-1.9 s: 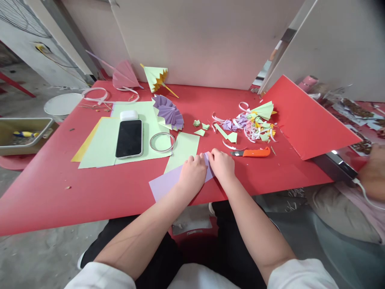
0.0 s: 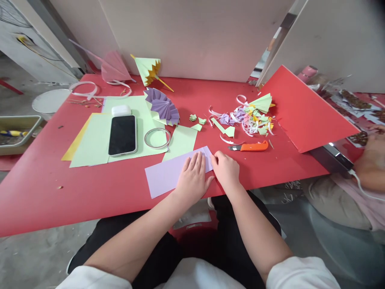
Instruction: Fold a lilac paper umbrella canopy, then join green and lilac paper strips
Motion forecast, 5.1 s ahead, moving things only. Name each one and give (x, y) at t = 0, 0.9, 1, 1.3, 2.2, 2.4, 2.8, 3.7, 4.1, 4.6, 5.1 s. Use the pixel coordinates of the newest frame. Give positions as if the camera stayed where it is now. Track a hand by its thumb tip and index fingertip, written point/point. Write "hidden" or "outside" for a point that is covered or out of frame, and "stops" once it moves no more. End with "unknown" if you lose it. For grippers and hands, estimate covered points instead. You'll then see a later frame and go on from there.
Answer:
lilac paper rectangle: (178, 173) (178, 173) (178, 173) (178, 173) (178, 173) (184, 168) (183, 166) (208, 171) (222, 171) stops
narrow lilac paper strip: (208, 155) (209, 155) (211, 154) (210, 155) (216, 149) (217, 139) (214, 130) stops
thin tape roll: (158, 138) (158, 138) (158, 138) (158, 138) (158, 138) (158, 138) (158, 138) (158, 138) (158, 138) (178, 148) (181, 144)
light green paper rectangle: (180, 145) (180, 145) (180, 145) (180, 145) (180, 145) (180, 145) (180, 145) (180, 161) (179, 165) stops
left hand: (212, 176)/(205, 157) (212, 176)/(205, 157) (212, 176)/(204, 157) (213, 177)/(206, 157) (211, 173)/(206, 153) (194, 165)/(189, 149) (192, 170)/(187, 148) (184, 167)/(183, 157) (156, 146)/(162, 146) (176, 158)/(178, 160) (179, 156)/(184, 155)
right hand: (214, 156)/(216, 161) (214, 156)/(216, 162) (215, 156)/(216, 162) (212, 159)/(217, 165) (223, 154)/(221, 156) (221, 142)/(221, 145) (219, 133)/(219, 133) (219, 165)/(219, 154) (224, 155)/(217, 145) (193, 154)/(187, 140) (198, 150)/(191, 146)

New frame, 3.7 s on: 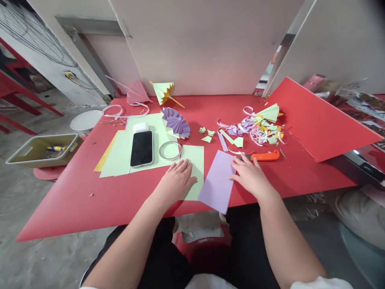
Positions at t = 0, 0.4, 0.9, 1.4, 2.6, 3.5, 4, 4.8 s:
lilac paper rectangle: (219, 181) (233, 181) stops
thin tape roll: (170, 150) (172, 151) (191, 160) (193, 156) (166, 154) (158, 165) (201, 239) (201, 242)
length of white tape: hidden hidden hidden hidden (206, 151) (206, 156) (201, 181) (204, 177)
left hand: (195, 177)/(195, 168) (171, 157)/(175, 157) (189, 169)/(191, 170) (192, 167)/(196, 167) (172, 158)/(173, 155) (167, 175)/(172, 171) (198, 227)/(199, 226) (203, 221)/(205, 209)
right hand: (230, 175)/(229, 164) (234, 165)/(226, 156) (205, 165)/(199, 152) (209, 162)/(203, 158) (242, 147)/(240, 148) (242, 143)/(241, 143) (201, 152)/(202, 149) (201, 150)/(201, 147)

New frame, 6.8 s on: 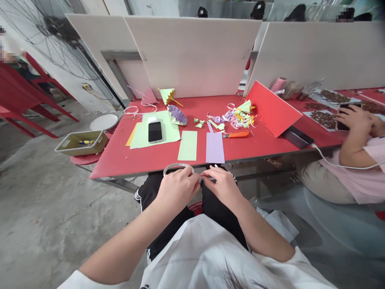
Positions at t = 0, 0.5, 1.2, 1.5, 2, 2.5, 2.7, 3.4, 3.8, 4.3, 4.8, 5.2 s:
lilac paper rectangle: (215, 148) (215, 148) (215, 148) (215, 148) (215, 146) (205, 150) (200, 153) (213, 153) (214, 156) (210, 151) stops
thin tape roll: (178, 171) (175, 164) (168, 132) (172, 130) (171, 133) stops
length of white tape: (210, 173) (212, 170) (223, 154) (217, 151) (223, 139) (242, 141) (245, 144) (224, 148) (232, 153) (227, 146) (214, 143) (213, 141)
light green paper rectangle: (188, 145) (188, 145) (188, 145) (188, 145) (188, 145) (188, 145) (188, 145) (186, 140) (189, 133) stops
left hand: (194, 177)/(190, 183) (189, 168)/(189, 172) (168, 123)/(167, 111) (174, 132)/(178, 131) (215, 162)/(217, 155) (197, 164)/(201, 159) (186, 163)/(193, 158) (191, 160)/(192, 148) (195, 147)/(193, 140) (207, 165)/(207, 154) (206, 142)/(202, 132) (196, 144)/(198, 141)
right hand: (205, 176)/(198, 178) (211, 156)/(210, 157) (230, 137)/(232, 132) (223, 138)/(224, 134) (229, 126)/(231, 119) (246, 126)/(248, 119) (251, 127)/(254, 118) (220, 147)/(213, 147) (225, 151)/(219, 152) (222, 144)/(216, 144) (212, 142)/(204, 137) (210, 139)/(212, 143)

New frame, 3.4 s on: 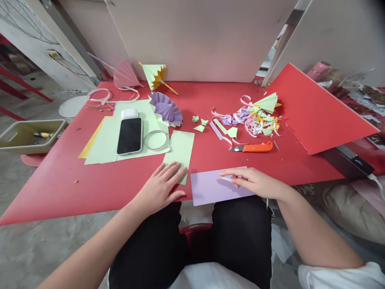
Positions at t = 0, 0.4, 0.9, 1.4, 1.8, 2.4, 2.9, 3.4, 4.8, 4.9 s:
lilac paper rectangle: (221, 185) (222, 185) (217, 181) stops
length of white tape: (244, 183) (252, 187) (249, 178) (228, 175) (224, 167) (201, 171) stops
light green paper rectangle: (179, 154) (184, 141) stops
left hand: (185, 192)/(188, 169) (193, 169)/(191, 153) (211, 207)/(212, 185) (213, 173)/(207, 150) (194, 172)/(198, 164) (191, 194)/(195, 185) (193, 195)/(195, 184) (194, 194)/(194, 184) (199, 203)/(195, 187) (199, 203)/(195, 187)
right hand: (235, 178)/(223, 175) (241, 183)/(230, 178) (239, 173)/(227, 169) (224, 173)/(209, 159) (219, 163)/(222, 170) (191, 169)/(198, 175) (190, 169)/(197, 175) (192, 170)/(198, 176) (190, 170)/(206, 173) (192, 170)/(207, 173)

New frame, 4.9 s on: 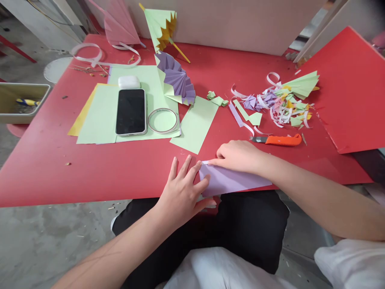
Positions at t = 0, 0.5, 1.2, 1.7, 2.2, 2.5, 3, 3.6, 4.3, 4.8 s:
length of white tape: (217, 162) (225, 160) (229, 159) (228, 159) (227, 159) (227, 159) (227, 159) (226, 160) (231, 158) (233, 158)
left hand: (214, 199)/(209, 179) (213, 198)/(209, 178) (211, 197)/(208, 178) (212, 197)/(208, 178) (213, 198)/(207, 178) (212, 196)/(208, 177) (212, 196)/(208, 177) (211, 197)/(201, 177) (234, 198)/(224, 157) (233, 201)/(226, 159)
right hand: (207, 161)/(223, 165) (234, 157)/(247, 163) (256, 154)/(261, 160) stops

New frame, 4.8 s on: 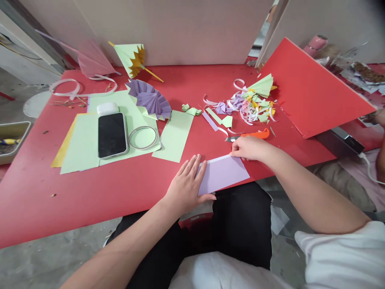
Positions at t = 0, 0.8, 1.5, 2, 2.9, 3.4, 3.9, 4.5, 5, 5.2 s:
lilac paper rectangle: (218, 174) (219, 174) (211, 176) (214, 175) (212, 180) (212, 187) (210, 193) (202, 193) (200, 160) (201, 166)
length of white tape: (214, 160) (217, 159) (209, 163) (212, 162) (206, 166) (206, 171) (206, 177) (202, 170) hidden hidden
left hand: (216, 200)/(206, 162) (216, 200)/(206, 162) (197, 206)/(188, 168) (194, 200)/(186, 169) (191, 179)/(190, 171) (189, 176)/(191, 167) (192, 181)/(190, 181) (172, 177)/(166, 182) (172, 182)/(183, 179) (191, 198)/(193, 180)
right hand: (232, 154)/(238, 157) (199, 184)/(200, 160) (226, 171)/(228, 151) (233, 164)/(234, 147) (205, 176)/(202, 163) (208, 172)/(205, 165) (214, 174)/(217, 176) (236, 162)/(238, 164) (237, 166)/(233, 167) (230, 178)/(224, 175)

